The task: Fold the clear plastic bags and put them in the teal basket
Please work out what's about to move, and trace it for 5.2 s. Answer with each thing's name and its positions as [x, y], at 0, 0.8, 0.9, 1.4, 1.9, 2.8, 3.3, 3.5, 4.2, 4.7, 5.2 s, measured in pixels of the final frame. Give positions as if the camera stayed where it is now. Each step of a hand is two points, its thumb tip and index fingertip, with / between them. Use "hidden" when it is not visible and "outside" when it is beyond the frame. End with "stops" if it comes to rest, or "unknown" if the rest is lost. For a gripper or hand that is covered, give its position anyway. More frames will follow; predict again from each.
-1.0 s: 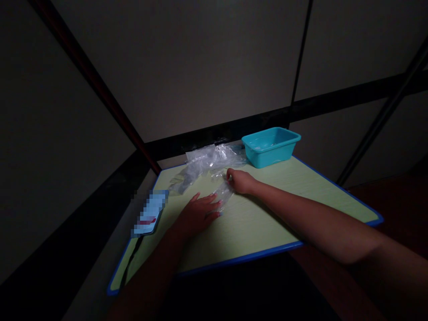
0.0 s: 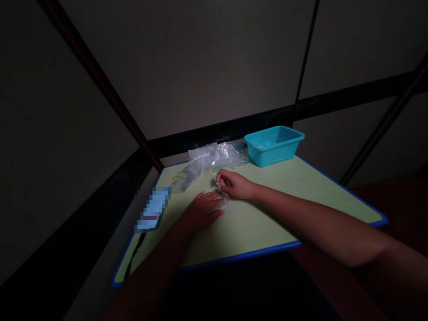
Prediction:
folded clear plastic bag: [221, 197] [222, 196] [222, 195] [222, 194] [218, 198] [206, 197] [206, 199] [207, 198] [207, 198] [208, 199] [208, 202]
left hand: [222, 211]/[226, 201] [222, 212]/[226, 200] [222, 212]/[226, 201] [217, 208]/[221, 199] [212, 198]/[218, 197] [204, 195]/[204, 194] [205, 194]/[203, 193] [206, 194]/[204, 192] [206, 199]/[204, 192] [204, 201]/[203, 193] [201, 198]/[202, 193]
right hand: [222, 188]/[218, 184] [223, 190]/[221, 189] [226, 191]/[223, 192] [230, 184]/[224, 185] [218, 184]/[212, 175] [207, 205]/[196, 199] [211, 201]/[196, 190] [212, 199]/[196, 188] [212, 200]/[196, 189] [215, 205]/[208, 202] unknown

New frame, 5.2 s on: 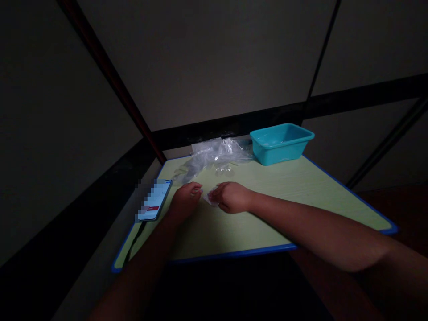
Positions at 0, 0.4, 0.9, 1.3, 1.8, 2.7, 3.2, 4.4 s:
left hand: [202, 192]/[204, 188] [206, 211]/[211, 197] [210, 216]/[215, 201] [211, 216]/[215, 206] [212, 218]/[218, 207] [210, 216]/[215, 200] [212, 220]/[218, 208] [214, 217]/[219, 205]

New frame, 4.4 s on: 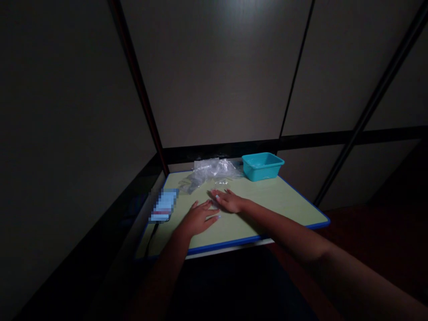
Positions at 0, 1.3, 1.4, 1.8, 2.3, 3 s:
folded clear plastic bag: [215, 204] [215, 202] [216, 202] [215, 203] [218, 200] [216, 191]
right hand: [216, 200]/[211, 192] [216, 200]/[220, 201] [217, 200]/[220, 201] [220, 199]/[222, 201] [220, 194]/[223, 195] [220, 189]/[223, 192]

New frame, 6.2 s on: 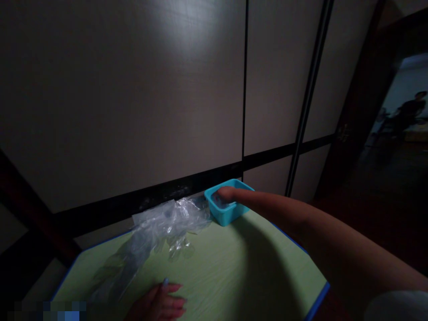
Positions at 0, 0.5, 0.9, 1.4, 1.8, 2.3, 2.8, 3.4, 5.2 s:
clear plastic glove: [132, 256] [132, 256] [132, 256] [132, 256] [133, 257] [138, 255] [143, 276] [163, 290] [168, 304]

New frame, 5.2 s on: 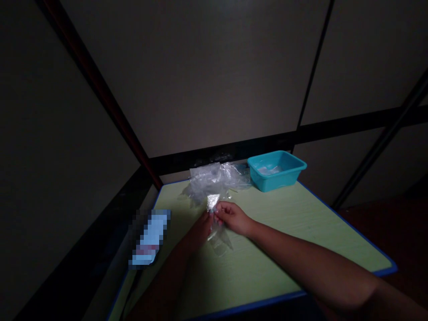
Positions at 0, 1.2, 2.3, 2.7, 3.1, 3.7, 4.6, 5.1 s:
clear plastic glove: [217, 225] [212, 222] [216, 250] [214, 238] [220, 225] [221, 232] [225, 234] [223, 236]
left hand: [213, 213]/[215, 217] [194, 198]/[206, 195] [212, 213]/[217, 209] [210, 219]/[213, 208] [195, 219]/[202, 200] [221, 241]/[217, 211] [218, 230]/[215, 207] [204, 208]/[206, 210]
right hand: [215, 211]/[217, 216] [222, 196]/[221, 199] [218, 204]/[219, 201] [223, 200]/[229, 206] [236, 202]/[238, 205] [221, 219]/[222, 216] [223, 210]/[223, 217] [220, 233]/[213, 214]

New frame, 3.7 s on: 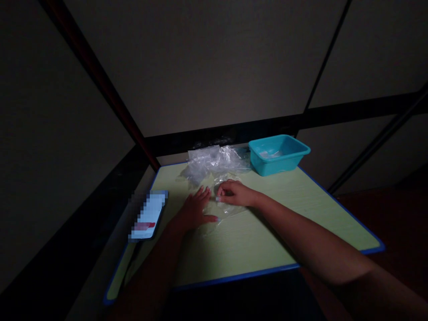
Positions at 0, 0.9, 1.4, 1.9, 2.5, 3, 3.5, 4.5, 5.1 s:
clear plastic glove: [218, 212] [222, 214] [220, 215] [219, 216] [220, 220] stops
left hand: [217, 221]/[214, 193] [215, 211]/[212, 189] [201, 189]/[204, 191] [210, 203]/[209, 207] [199, 189]/[196, 184] [215, 205]/[210, 217] [223, 227]/[230, 221] [217, 201]/[221, 197] [223, 224]/[215, 195]
right hand: [218, 200]/[219, 198] [221, 191]/[220, 198] [217, 213]/[211, 196] [216, 215]/[216, 189] [219, 221]/[214, 189] [217, 210]/[213, 201] [230, 208]/[214, 212] [224, 191]/[218, 182] [225, 187]/[217, 177]

